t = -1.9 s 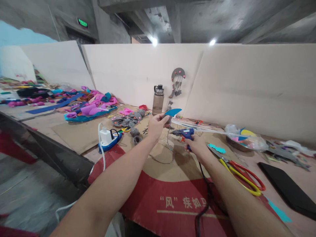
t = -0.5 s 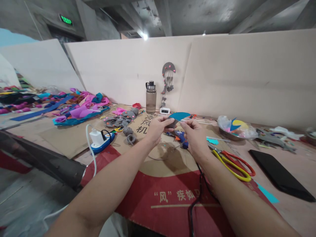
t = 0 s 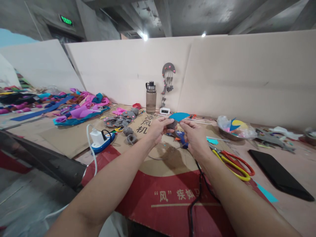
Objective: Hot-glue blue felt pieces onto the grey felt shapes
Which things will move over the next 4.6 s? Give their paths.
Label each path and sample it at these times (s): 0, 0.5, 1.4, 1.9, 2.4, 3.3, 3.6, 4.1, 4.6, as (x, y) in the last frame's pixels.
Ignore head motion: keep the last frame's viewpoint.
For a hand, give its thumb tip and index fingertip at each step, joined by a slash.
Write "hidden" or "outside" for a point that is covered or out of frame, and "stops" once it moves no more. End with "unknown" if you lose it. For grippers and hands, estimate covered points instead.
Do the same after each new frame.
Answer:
left hand: (175, 120)/(173, 121) (172, 123)/(174, 119) (181, 130)/(183, 129) (179, 128)/(182, 129) (175, 125)/(173, 124) (175, 122)/(173, 122) (176, 121)/(174, 120) (174, 121)/(172, 121) (174, 122)/(173, 123)

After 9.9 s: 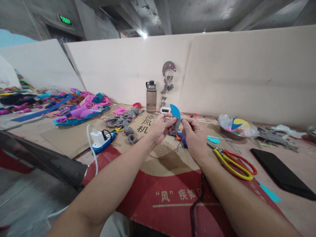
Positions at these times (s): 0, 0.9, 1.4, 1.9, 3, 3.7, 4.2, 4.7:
blue and grey felt crescent with string: (176, 117) (178, 118) (182, 117) (185, 116) (182, 118) (154, 103) (158, 105) (156, 106)
blue hot glue gun: (182, 137) (182, 137) (182, 137) (182, 137) (182, 137) (180, 136) (184, 126) (194, 116)
left hand: (178, 118)/(171, 117) (180, 119)/(172, 117) (181, 120)/(179, 121) (182, 122)/(180, 121) (177, 118)/(176, 120) (151, 103)/(149, 105) (155, 105)/(154, 108) (153, 107)/(152, 109)
right hand: (183, 120)/(180, 123) (183, 121)/(181, 124) (182, 122)/(181, 124) (183, 121)/(182, 123) (184, 122)/(183, 123) (181, 132)/(184, 137) (185, 134)/(184, 132) (186, 125)/(190, 124)

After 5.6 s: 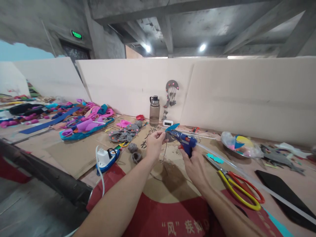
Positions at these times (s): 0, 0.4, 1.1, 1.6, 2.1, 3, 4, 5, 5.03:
blue and grey felt crescent with string: (170, 130) (170, 130) (170, 130) (169, 129) (169, 129) (175, 134) (177, 135) stops
blue hot glue gun: (187, 142) (186, 142) (186, 143) (188, 142) (191, 140) hidden (187, 161) stops
left hand: (167, 132)/(166, 133) (166, 131)/(166, 132) (166, 131)/(165, 131) (165, 131)/(165, 131) (165, 130)/(164, 131) (170, 136)/(172, 133) (173, 133)/(171, 135) stops
right hand: (182, 147)/(181, 144) (181, 148)/(182, 145) (181, 148)/(181, 145) (184, 147)/(184, 144) (186, 146)/(186, 145) (169, 142)/(176, 137) (182, 135)/(181, 138) (179, 137)/(184, 142) (179, 138)/(183, 142)

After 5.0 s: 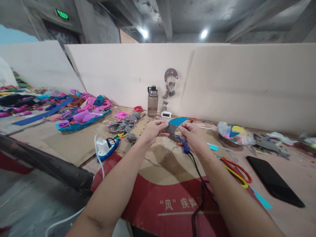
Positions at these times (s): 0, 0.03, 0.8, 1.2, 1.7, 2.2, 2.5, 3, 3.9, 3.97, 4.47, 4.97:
blue and grey felt crescent with string: (175, 126) (175, 126) (172, 131) (174, 129) (175, 125) (174, 124) (173, 125) (172, 125) (173, 126) (173, 126) (172, 128) (171, 132)
left hand: (171, 123)/(168, 125) (170, 124)/(168, 125) (173, 128)/(172, 130) (176, 128)/(171, 129) (179, 131)/(176, 127) (176, 129)/(174, 127) (175, 125)/(173, 125) (174, 124)/(173, 126) (176, 125)/(173, 127) (176, 125)/(173, 128) (175, 125)/(172, 128) (174, 131)/(170, 131)

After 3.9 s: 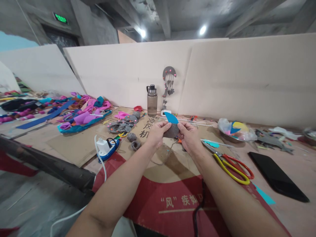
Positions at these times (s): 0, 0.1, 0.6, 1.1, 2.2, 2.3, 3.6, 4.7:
left hand: (175, 123)/(172, 125) (175, 123)/(172, 126) (174, 123)/(171, 126) (174, 129)/(169, 129) (166, 123)/(166, 124) (165, 123)/(164, 123) (173, 127)/(172, 128) (171, 124)/(170, 126)
right hand: (177, 123)/(178, 126) (177, 123)/(178, 126) (177, 125)/(177, 131) (177, 127)/(176, 131) (181, 123)/(180, 130) (178, 125)/(182, 133) (177, 126)/(181, 125) (178, 123)/(177, 127)

